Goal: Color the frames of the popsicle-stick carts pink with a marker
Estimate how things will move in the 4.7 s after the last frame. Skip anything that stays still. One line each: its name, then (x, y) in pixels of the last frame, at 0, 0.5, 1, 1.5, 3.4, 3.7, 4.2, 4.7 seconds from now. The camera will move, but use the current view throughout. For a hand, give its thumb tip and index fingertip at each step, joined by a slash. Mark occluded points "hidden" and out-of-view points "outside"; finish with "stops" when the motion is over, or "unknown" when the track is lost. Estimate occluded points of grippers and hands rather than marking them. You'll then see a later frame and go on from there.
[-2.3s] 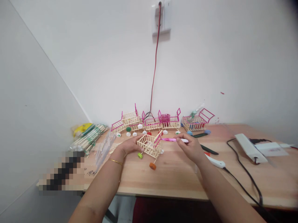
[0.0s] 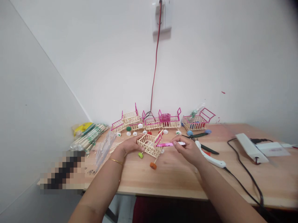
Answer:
pink and white marker: (171, 144) (177, 139) (175, 139) (171, 144) (177, 129) (173, 128) (168, 139) (171, 137)
wooden stick cart with orange, green and white wheels: (150, 147) (151, 147) (151, 147) (150, 148) hidden (152, 146) (153, 146) (156, 140)
right hand: (173, 142)/(172, 145) (178, 136)/(177, 140) (176, 137)/(174, 139) (173, 142)/(170, 143) (183, 133)/(180, 130) (176, 135)/(170, 134) (167, 144)/(162, 138) (169, 143)/(165, 136)

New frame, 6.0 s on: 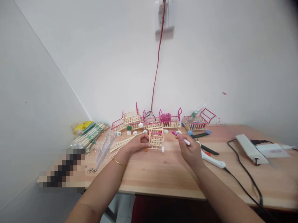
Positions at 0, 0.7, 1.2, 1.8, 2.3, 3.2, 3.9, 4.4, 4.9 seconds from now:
pink and white marker: (181, 138) (178, 144) (176, 144) (176, 144) (175, 144) stops
right hand: (179, 137)/(176, 138) (179, 145)/(174, 143) (176, 145)/(172, 143) stops

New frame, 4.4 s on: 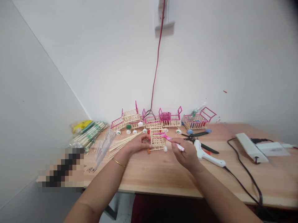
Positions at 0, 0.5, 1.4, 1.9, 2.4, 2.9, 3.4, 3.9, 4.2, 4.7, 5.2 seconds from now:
pink and white marker: (173, 142) (173, 141) (173, 143) (163, 145) stops
right hand: (174, 143)/(169, 142) (174, 143)/(170, 141) (172, 145)/(169, 143) (163, 148)/(160, 144) stops

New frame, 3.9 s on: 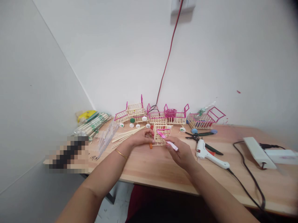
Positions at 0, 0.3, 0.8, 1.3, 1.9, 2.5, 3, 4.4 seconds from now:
pink and white marker: (168, 141) (167, 140) (169, 139) (167, 140) (167, 140) (173, 138) (177, 139) (178, 138)
right hand: (168, 144)/(164, 139) (168, 144)/(164, 139) (169, 143)/(166, 138) (169, 144)/(165, 139) (168, 144)/(164, 139) (173, 141)/(170, 137) (176, 140)/(172, 137) (178, 140)/(174, 137)

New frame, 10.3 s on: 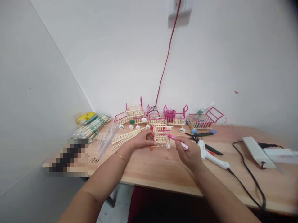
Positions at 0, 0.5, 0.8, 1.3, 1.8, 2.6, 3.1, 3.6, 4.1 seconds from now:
pink and white marker: (177, 142) (169, 143) (167, 144) (170, 143) (171, 142) (169, 143) (172, 142) stops
right hand: (176, 141)/(173, 140) (168, 145)/(165, 141) (167, 146)/(163, 142) (170, 144)/(166, 141) (171, 144)/(168, 141) (167, 146)/(165, 142) (172, 144)/(169, 141) stops

